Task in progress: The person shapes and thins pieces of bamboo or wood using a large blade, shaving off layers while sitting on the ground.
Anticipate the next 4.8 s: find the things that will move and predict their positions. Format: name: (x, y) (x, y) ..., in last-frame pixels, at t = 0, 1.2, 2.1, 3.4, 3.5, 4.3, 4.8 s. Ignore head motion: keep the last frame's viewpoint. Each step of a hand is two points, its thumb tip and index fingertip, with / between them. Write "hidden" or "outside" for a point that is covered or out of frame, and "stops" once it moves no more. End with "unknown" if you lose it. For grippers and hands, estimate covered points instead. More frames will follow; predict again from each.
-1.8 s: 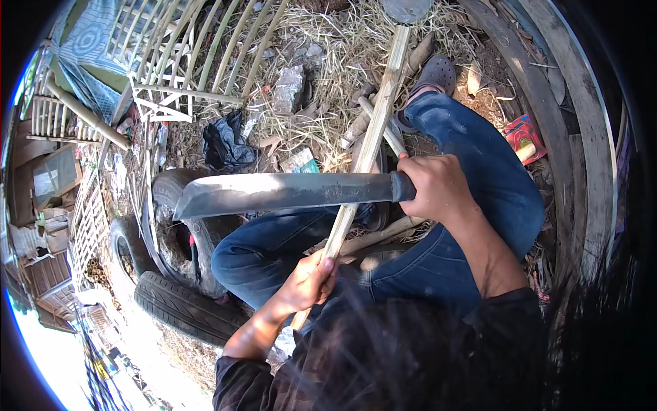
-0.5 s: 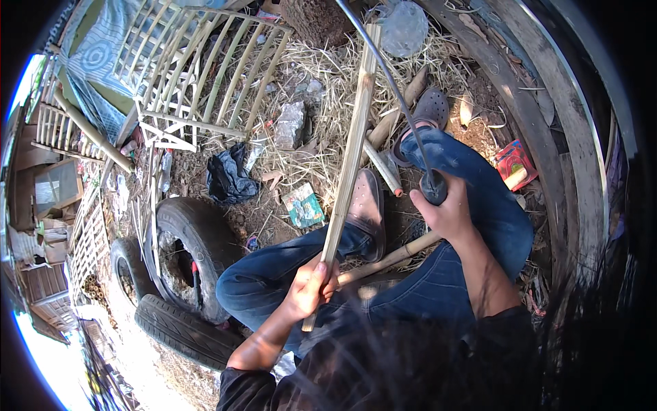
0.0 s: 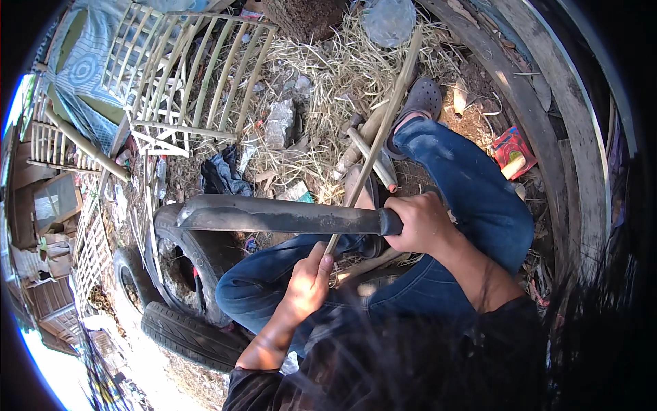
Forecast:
machete with black handle: (308, 218) (316, 247) (319, 174) (277, 161) (284, 156) (301, 169) (288, 192)
flat bamboo strip: (370, 164) (376, 167) (361, 149) (275, 222) (279, 223) (286, 214) (286, 212)
left hand: (330, 254)/(333, 256) (332, 267)/(325, 252) (325, 249)/(319, 248) (270, 255)/(259, 244) (272, 255)/(261, 246) (266, 252)/(263, 245) (261, 248)/(263, 243)
right hand: (386, 232)/(389, 213) (394, 232)/(392, 210) (388, 219)/(393, 207) (327, 270)/(338, 265) (326, 265)/(339, 260) (338, 272)/(349, 269) (328, 284)/(337, 279)

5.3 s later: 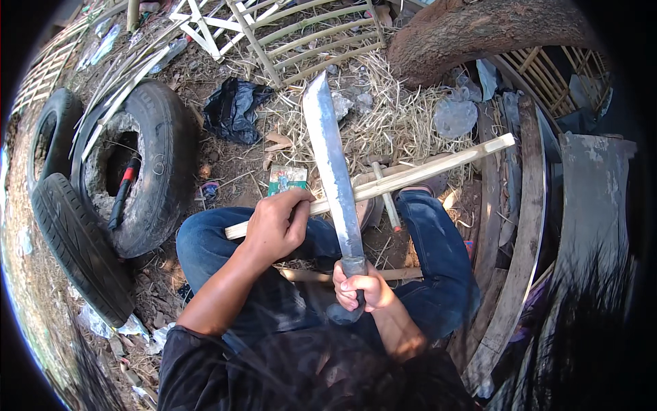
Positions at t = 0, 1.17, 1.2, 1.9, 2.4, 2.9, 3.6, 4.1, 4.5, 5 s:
machete with black handle: (340, 193) (325, 204) (322, 203) (350, 198) (357, 193) (421, 194) (454, 216) (441, 200) (441, 193) (515, 202)
flat bamboo strip: (375, 188) (367, 180) (368, 179) (366, 179) (380, 171) (378, 162) (408, 208) (403, 202) (414, 205) (431, 185)
left hand: (305, 204)/(309, 200) (294, 196)/(303, 195) (293, 196)/(302, 194) (293, 199)/(302, 195) (308, 208)/(318, 200) (341, 233)/(344, 219) (347, 266)/(350, 260) (355, 254)/(361, 232) (416, 223)/(412, 217) (417, 203)/(420, 199)
right hand: (344, 284)/(349, 282) (328, 278)/(330, 278) (326, 281)/(328, 280) (344, 277)/(346, 276) (344, 282)/(345, 278) (382, 266)/(383, 265) (405, 238)/(410, 241) (380, 242)/(389, 244) (378, 245)/(386, 248) (446, 266)/(458, 266)

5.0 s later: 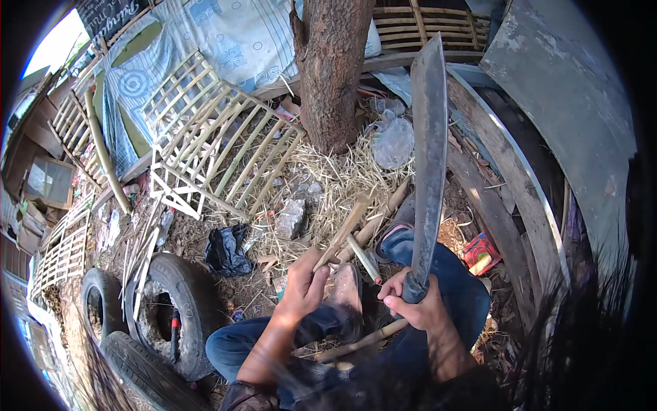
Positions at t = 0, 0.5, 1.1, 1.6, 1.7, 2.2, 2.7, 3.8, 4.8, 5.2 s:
machete with black handle: (428, 195) (333, 222) (372, 202) (407, 198) (414, 199) (423, 215) (408, 225) (354, 238) (336, 259) (338, 263)
flat bamboo strip: (334, 247) (297, 271) (330, 288) (311, 295) (306, 294) (307, 288) (298, 283) (309, 285) (309, 292) (311, 290)
left hand: (328, 267)/(333, 262) (300, 287)/(297, 291) (319, 297)/(313, 292) (317, 296)/(308, 292) (314, 294)/(301, 290) (305, 289)/(292, 288) (304, 286)/(287, 285) (310, 293)/(293, 290) (312, 297)/(298, 294) (312, 296)/(301, 293)
right hand: (387, 300)/(400, 293) (356, 341)/(366, 333) (350, 302)/(357, 302) (359, 293)/(369, 284) (365, 293)/(377, 281) (384, 284)/(397, 272) (381, 286)/(390, 278) (362, 342)/(366, 329) (356, 352)/(358, 341) (350, 346)/(354, 336)

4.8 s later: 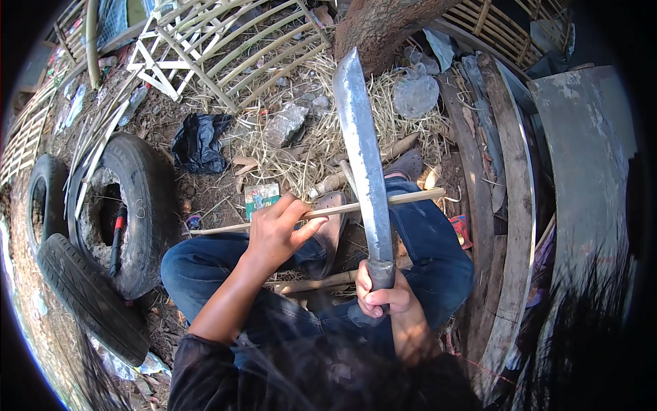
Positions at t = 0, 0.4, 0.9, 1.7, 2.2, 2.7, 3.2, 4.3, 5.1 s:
machete with black handle: (371, 185) (368, 190) (490, 193) (454, 195) (472, 209) (475, 229) (451, 203) (371, 126) (472, 100)
flat bamboo strip: (318, 214) (319, 213) (340, 224) (349, 225) (412, 221) (367, 210) (259, 88) (339, 125) (380, 174)
left hand: (319, 221)/(305, 214) (318, 220)/(306, 212) (332, 233)/(325, 225) unknown
right hand: (369, 301)/(371, 287) (359, 292)/(364, 281) (396, 227)/(410, 230) (391, 224)/(408, 213) (410, 222)/(418, 220) (422, 226)/(428, 227) (401, 227)/(410, 221) (387, 221)/(395, 215) (459, 181)/(463, 177)

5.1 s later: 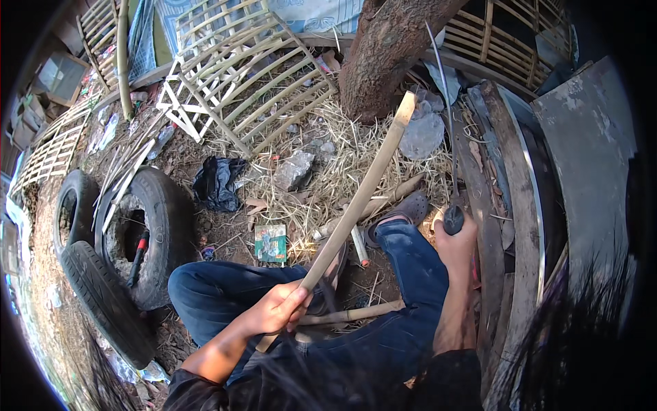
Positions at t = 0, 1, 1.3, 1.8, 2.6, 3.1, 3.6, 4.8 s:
machete with black handle: (451, 134) (327, 241) (330, 245) (337, 243) (366, 161) (338, 220) (324, 228) (346, 230)
flat bamboo strip: (349, 219) (400, 202) (395, 202) (392, 205) (353, 200) (366, 210) (365, 215) (359, 217)
left hand: (302, 287)/(303, 308) (336, 278)/(334, 269) (329, 281)/(328, 276) (319, 282)/(316, 273) (304, 273)/(308, 277) (310, 285)/(310, 289) (312, 285)/(312, 291) (300, 294)/(296, 300)
right hand: (440, 221)/(446, 216) (396, 265)/(404, 248) (398, 263)/(410, 244) (407, 261)/(418, 240) (394, 237)/(412, 231) (374, 255)/(403, 236) (364, 264)/(392, 245) (384, 247)/(405, 224)

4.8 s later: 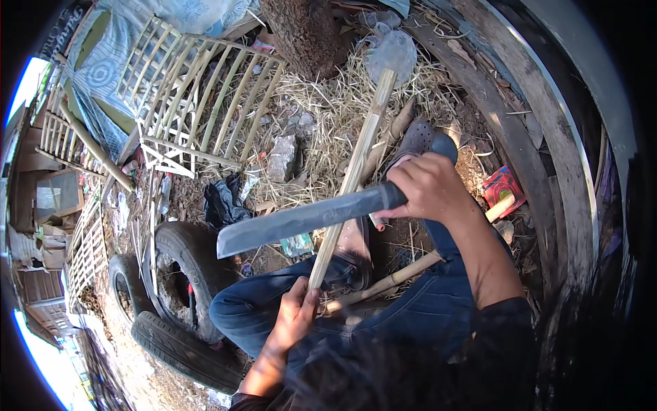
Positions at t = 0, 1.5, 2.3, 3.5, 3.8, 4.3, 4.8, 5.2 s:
machete with black handle: (328, 213) (310, 216) (316, 184) (332, 137) (312, 214) (500, 63) (416, 89) (386, 121)
flat bamboo strip: (349, 185) (365, 151) (370, 162) (375, 178) (360, 180) (389, 198) (372, 184) (351, 193)
left hand: (314, 291)/(314, 296) (341, 265)/(336, 255) (336, 275)/(326, 264) (328, 283)/(314, 269) (316, 288)/(301, 275) (330, 286)/(319, 275) (320, 276)/(311, 263) (296, 271)/(287, 260)
right hand: (381, 213)/(397, 177) (382, 238)/(400, 197) (393, 223)/(413, 183) (407, 197)/(431, 166) (382, 223)/(406, 186) (487, 119)/(483, 136) (417, 212)/(429, 205) (402, 228)/(411, 223)

